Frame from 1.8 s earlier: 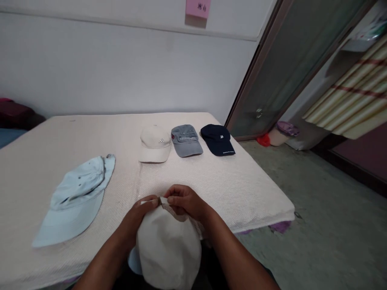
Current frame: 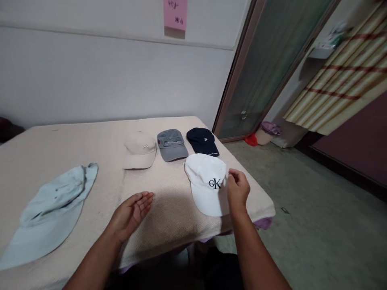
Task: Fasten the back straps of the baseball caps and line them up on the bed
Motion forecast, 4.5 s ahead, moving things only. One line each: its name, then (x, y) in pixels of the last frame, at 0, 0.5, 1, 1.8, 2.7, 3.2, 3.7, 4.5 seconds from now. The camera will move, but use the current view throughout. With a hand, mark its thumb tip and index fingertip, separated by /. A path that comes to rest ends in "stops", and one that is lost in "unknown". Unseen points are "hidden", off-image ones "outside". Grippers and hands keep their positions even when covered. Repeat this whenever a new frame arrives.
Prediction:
pale blue polo baseball cap: (50, 213) (50, 213) (50, 213) (70, 235) (98, 247) (135, 236) (158, 244) (158, 260)
left hand: (144, 197)/(147, 193) (108, 198)/(112, 194) (23, 220)/(13, 215) (53, 222)/(52, 229) (66, 244)/(94, 232) (108, 226)/(114, 212) (137, 216)/(147, 203) (155, 219)/(162, 219)
right hand: (229, 176)/(228, 170) (175, 185)/(171, 185) (138, 200)/(134, 201) (110, 225)/(103, 228) (122, 215)/(120, 216) (165, 222)/(159, 214) (192, 212)/(186, 204) (173, 203)/(172, 204)

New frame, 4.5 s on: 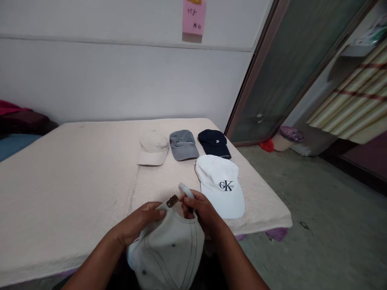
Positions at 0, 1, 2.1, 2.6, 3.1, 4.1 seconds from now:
pale blue polo baseball cap: (169, 248) (162, 252) (158, 254) (158, 255) (159, 256) (157, 259)
left hand: (167, 211)/(174, 211) (159, 206)/(164, 206) (163, 209)/(165, 211) (164, 209)/(164, 213) (164, 211)/(165, 216) (165, 216)/(165, 220)
right hand: (185, 198)/(183, 199) (197, 181)/(190, 182) (169, 205)/(172, 213) (169, 208)/(172, 215) (169, 214)/(173, 217) (169, 215)/(173, 219)

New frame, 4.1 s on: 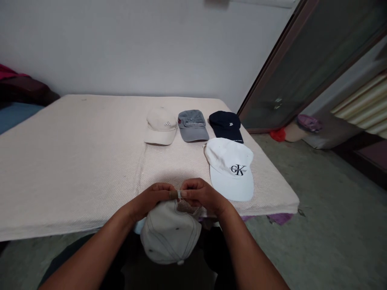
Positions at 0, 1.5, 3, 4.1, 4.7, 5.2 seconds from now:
pale blue polo baseball cap: (170, 231) (171, 231) (168, 223) (170, 234) (169, 233) (169, 239)
left hand: (177, 193)/(176, 197) (177, 191)/(178, 195) (167, 186)/(172, 186) (176, 194)/(181, 192) (171, 187)/(177, 191) (159, 188)/(175, 189)
right hand: (181, 193)/(184, 197) (181, 191)/(182, 196) (182, 185)/(184, 190) (177, 190)/(176, 186) (176, 189)/(176, 186) (180, 189)/(177, 187)

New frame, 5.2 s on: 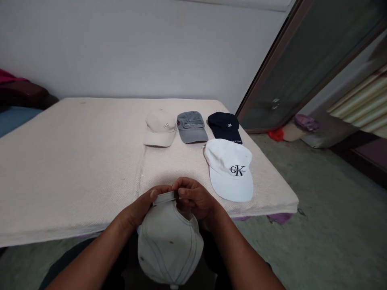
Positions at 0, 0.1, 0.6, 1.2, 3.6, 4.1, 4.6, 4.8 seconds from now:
pale blue polo baseball cap: (170, 242) (171, 242) (172, 237) (171, 233) (162, 200) (174, 180) (172, 177) (171, 175)
left hand: (159, 190)/(175, 191) (155, 192)/(174, 192) (176, 199)/(178, 195) (173, 190)/(171, 196) (146, 167)/(153, 166) (152, 161)/(155, 160) (133, 188)/(135, 187) (120, 208)/(121, 204)
right hand: (180, 191)/(176, 189) (181, 191)/(177, 188) (177, 193)/(176, 190) (176, 191)/(175, 188) (184, 175)/(180, 172) (190, 154)/(188, 151) unknown

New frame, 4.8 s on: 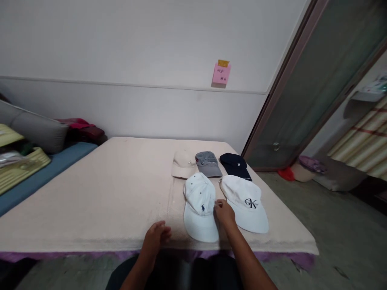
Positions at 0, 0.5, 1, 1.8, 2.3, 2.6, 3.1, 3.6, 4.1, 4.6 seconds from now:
pale blue polo baseball cap: (200, 206) (200, 206) (200, 206) (200, 206) (200, 206) (200, 206) (195, 207) (181, 244) (186, 234) (189, 283)
left hand: (166, 223)/(165, 222) (148, 226)/(123, 196) (193, 248)/(148, 195) (202, 224)/(197, 230) (188, 258)/(184, 270) (184, 260)/(180, 273) (180, 250)/(183, 263) (153, 219)/(167, 209) (173, 271)/(183, 250) outside/(194, 269)
right hand: (217, 205)/(215, 200) (185, 205)/(201, 177) (229, 215)/(249, 176) (222, 225)/(218, 224) (223, 242)/(221, 243) (220, 234)/(219, 236) (214, 237)/(215, 233) outside/(205, 275) (213, 247)/(210, 239) (204, 287)/(199, 279)

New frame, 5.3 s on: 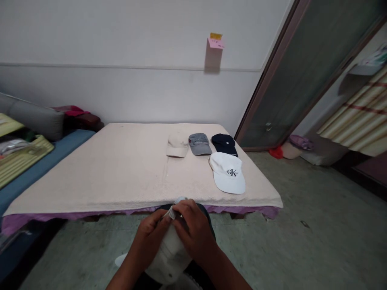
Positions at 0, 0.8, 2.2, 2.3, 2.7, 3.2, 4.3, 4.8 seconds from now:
pale blue polo baseball cap: (170, 250) (176, 250) (161, 223) (161, 222) (139, 209) (122, 175) (124, 180) (124, 180)
left hand: (172, 217)/(177, 215) (173, 221)/(178, 219) (129, 223)/(144, 212) (133, 236)/(146, 220) (122, 194)/(130, 187) (115, 167)/(116, 168) unknown
right hand: (177, 220)/(172, 211) (189, 209)/(184, 212) (182, 202)/(180, 197) (181, 201)/(180, 195) (172, 190)/(169, 191) (172, 194)/(171, 195) (205, 190)/(206, 189) (233, 188)/(235, 193)

